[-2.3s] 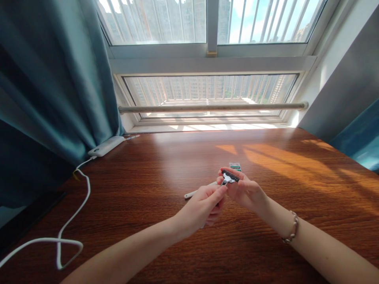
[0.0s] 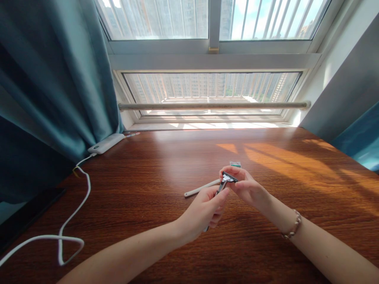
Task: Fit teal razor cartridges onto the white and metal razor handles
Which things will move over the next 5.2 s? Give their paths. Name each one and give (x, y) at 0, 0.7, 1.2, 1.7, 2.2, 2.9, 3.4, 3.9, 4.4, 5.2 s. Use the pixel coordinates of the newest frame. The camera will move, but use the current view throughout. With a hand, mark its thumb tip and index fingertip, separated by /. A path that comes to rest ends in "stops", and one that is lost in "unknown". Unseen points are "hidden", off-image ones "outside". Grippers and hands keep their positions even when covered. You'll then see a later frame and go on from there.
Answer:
metal razor with teal cartridge: (221, 187) (218, 177) (189, 178) (189, 184) (195, 187) (212, 205) (196, 185) (198, 186) (199, 189) (205, 183)
white toothbrush-like handle: (204, 187) (204, 187) (204, 187) (204, 187) (207, 187) (225, 201) (231, 183) (231, 184) (233, 187) (233, 187)
clear pack of teal cartridges: (236, 165) (236, 165) (236, 165) (236, 165) (236, 165) (236, 165) (236, 165) (236, 165) (236, 165) (289, 166)
left hand: (230, 189)/(221, 203) (222, 182)/(224, 185) (199, 183)/(194, 184) (196, 195)/(194, 191) (197, 194)/(194, 201) (224, 214)/(223, 217) (202, 187)/(205, 190) (200, 186)/(202, 189) (200, 187)/(204, 192) (209, 183)/(209, 188)
right hand: (235, 186)/(226, 171) (226, 175)/(224, 168) (236, 192)/(232, 189) (234, 196)/(230, 196) (234, 196)/(232, 197) (222, 194)/(226, 205) (233, 188)/(232, 184) (229, 190)/(231, 185) (236, 173)/(240, 152) (292, 170)/(294, 150)

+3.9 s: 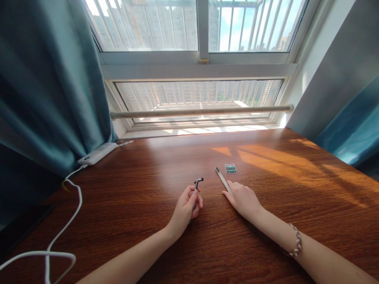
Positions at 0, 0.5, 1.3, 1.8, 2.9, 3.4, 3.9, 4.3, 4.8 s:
metal razor with teal cartridge: (196, 190) (196, 193) (203, 187) (217, 171) (226, 167) (254, 173) (269, 169) (279, 166) (279, 168)
white toothbrush-like handle: (227, 186) (229, 189) (229, 189) (229, 189) (243, 183) (292, 174) (293, 173) (291, 170) (292, 169)
clear pack of teal cartridges: (230, 169) (230, 169) (279, 165) (292, 165) stops
left hand: (198, 190)/(200, 193) (198, 191)/(201, 195) (206, 186)/(206, 191) (228, 180)/(220, 178) (234, 173)/(228, 172) (258, 168)/(260, 172) unknown
right hand: (225, 192)/(228, 187) (231, 174)/(234, 154) (282, 168)/(282, 150) (296, 169)/(292, 151) (248, 188)/(248, 190) (296, 179)/(301, 187) (298, 178)/(298, 184) (287, 175)/(286, 173) (288, 179)/(286, 179)

